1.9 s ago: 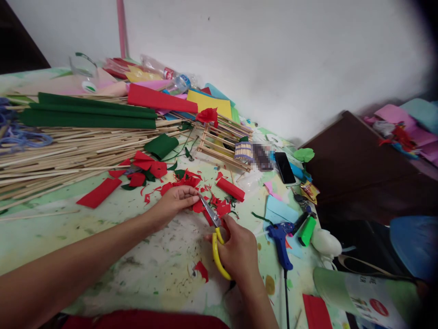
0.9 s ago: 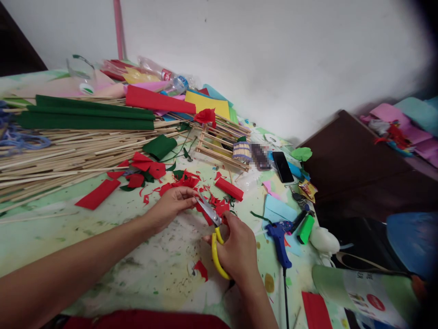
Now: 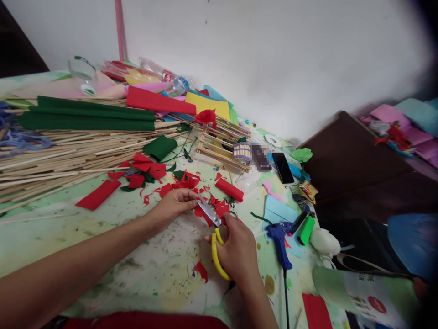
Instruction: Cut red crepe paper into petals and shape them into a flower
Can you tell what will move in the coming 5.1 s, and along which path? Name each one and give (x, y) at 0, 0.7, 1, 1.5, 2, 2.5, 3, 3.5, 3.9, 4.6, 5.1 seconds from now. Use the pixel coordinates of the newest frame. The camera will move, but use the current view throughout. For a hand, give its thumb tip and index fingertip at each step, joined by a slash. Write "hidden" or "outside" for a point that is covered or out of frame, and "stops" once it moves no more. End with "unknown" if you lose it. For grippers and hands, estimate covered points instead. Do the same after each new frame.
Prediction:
yellow-handled scissors: (218, 224) (217, 224) (217, 224) (217, 224) (217, 225) (219, 223) (226, 223) (231, 222) (226, 227) (216, 225) (214, 227)
small red crepe paper petal: (199, 208) (199, 209) (199, 209) (198, 209) (198, 209) (198, 208) (207, 220) (210, 224) (207, 217) (199, 204) (198, 205)
left hand: (202, 203)/(198, 199) (202, 203)/(198, 200) (202, 203)/(198, 200) (201, 203)/(199, 201) (201, 203)/(199, 201) (201, 202)/(198, 201) (206, 214)/(204, 212) (208, 218)/(207, 220) (207, 212)/(203, 212) (201, 203)/(197, 193) (202, 206)/(198, 194)
right hand: (215, 234)/(220, 218) (215, 234)/(220, 218) (214, 234)/(220, 220) (215, 234)/(220, 219) (215, 234)/(220, 219) (212, 234)/(221, 222) (208, 228)/(219, 217) (214, 228)/(219, 216) (213, 229)/(221, 216) (210, 233)/(220, 218) (208, 233)/(218, 216)

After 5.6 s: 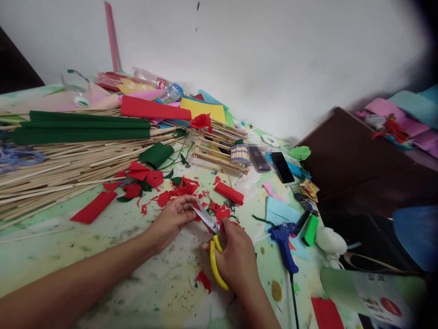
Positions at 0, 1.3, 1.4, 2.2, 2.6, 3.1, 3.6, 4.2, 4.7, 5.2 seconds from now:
yellow-handled scissors: (216, 232) (220, 218) (224, 218) (228, 218) (224, 223) (222, 226) (216, 228) stops
small red crepe paper petal: (196, 212) (202, 222) (202, 222) (202, 227) (202, 227) (198, 218) (198, 213) (197, 215) stops
left hand: (200, 212)/(197, 201) (202, 218)/(201, 205) (201, 216)/(200, 204) (203, 222)/(200, 223) (204, 221)/(202, 222) (200, 211)/(198, 207) stops
right hand: (211, 241)/(218, 224) (202, 227)/(213, 213) (205, 225)/(214, 214) (212, 223)/(214, 221) (204, 232)/(213, 219) (215, 231)/(224, 216) (212, 237)/(218, 221) (213, 238)/(217, 223) (213, 239)/(217, 224) (213, 239)/(218, 227)

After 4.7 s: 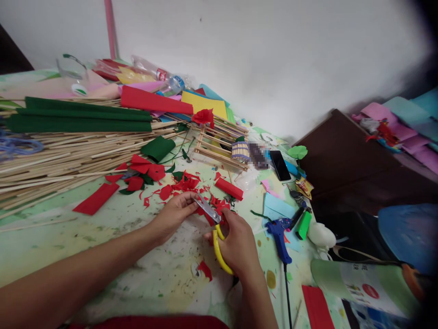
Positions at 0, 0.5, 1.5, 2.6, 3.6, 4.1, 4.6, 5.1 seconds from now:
yellow-handled scissors: (218, 223) (219, 222) (216, 222) (221, 218) (229, 222) (233, 220) (222, 219) (224, 221)
small red crepe paper petal: (200, 208) (200, 210) (201, 210) (202, 206) (206, 225) (214, 231) (198, 198) (199, 201)
left hand: (203, 202)/(201, 200) (203, 203)/(201, 200) (204, 203)/(203, 201) (202, 199)/(200, 197) (204, 209)/(208, 211) (214, 234)/(215, 228) (200, 204)/(196, 198) (202, 207)/(197, 199)
right hand: (215, 231)/(218, 218) (215, 231)/(219, 220) (214, 230)/(217, 217) (215, 227)/(221, 215) (213, 228)/(220, 213) (218, 224)/(226, 211) (210, 225)/(222, 211) (208, 224)/(219, 211)

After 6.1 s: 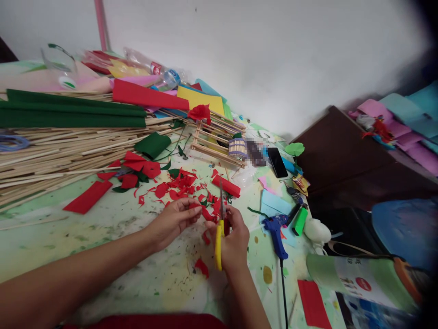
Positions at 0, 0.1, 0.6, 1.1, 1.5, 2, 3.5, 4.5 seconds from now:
yellow-handled scissors: (221, 219) (217, 216) (208, 219) stops
small red crepe paper petal: (196, 207) (194, 202) (191, 194) (190, 194) (190, 192) (192, 191) (181, 190) (184, 190)
left hand: (202, 209)/(199, 206) (198, 202)/(196, 199) (195, 197)/(191, 194) (196, 198)/(193, 195) (197, 197)/(195, 194) (198, 197)/(197, 195) (190, 197)/(189, 194) (192, 195)/(191, 192)
right hand: (209, 222)/(220, 208) (208, 224)/(219, 209) (201, 229)/(212, 209) (199, 229)/(210, 211) (200, 229)/(209, 214) (199, 228)/(210, 214) (201, 230)/(209, 226) (200, 228)/(212, 217)

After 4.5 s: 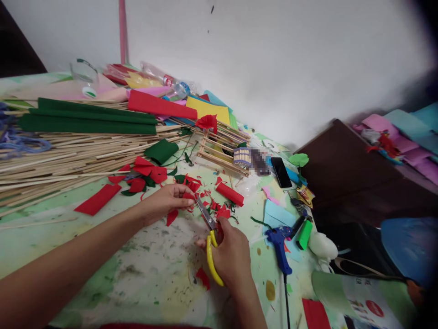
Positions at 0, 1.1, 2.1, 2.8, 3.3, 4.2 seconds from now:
yellow-handled scissors: (212, 228) (210, 232) (209, 232) (217, 225) (224, 227) (218, 224)
small red crepe paper petal: (190, 196) (187, 200) (186, 199) (192, 202) (205, 220) (200, 211)
left hand: (196, 202)/(196, 199) (194, 207)/(194, 204) (194, 208)/(193, 205) (197, 199)/(196, 202) (205, 223)/(207, 219) (203, 211)/(200, 207)
right hand: (203, 237)/(215, 225) (203, 238)/(210, 229) (203, 239)/(210, 231) (210, 231)/(219, 226) (210, 229)/(217, 218) (212, 231)/(221, 216)

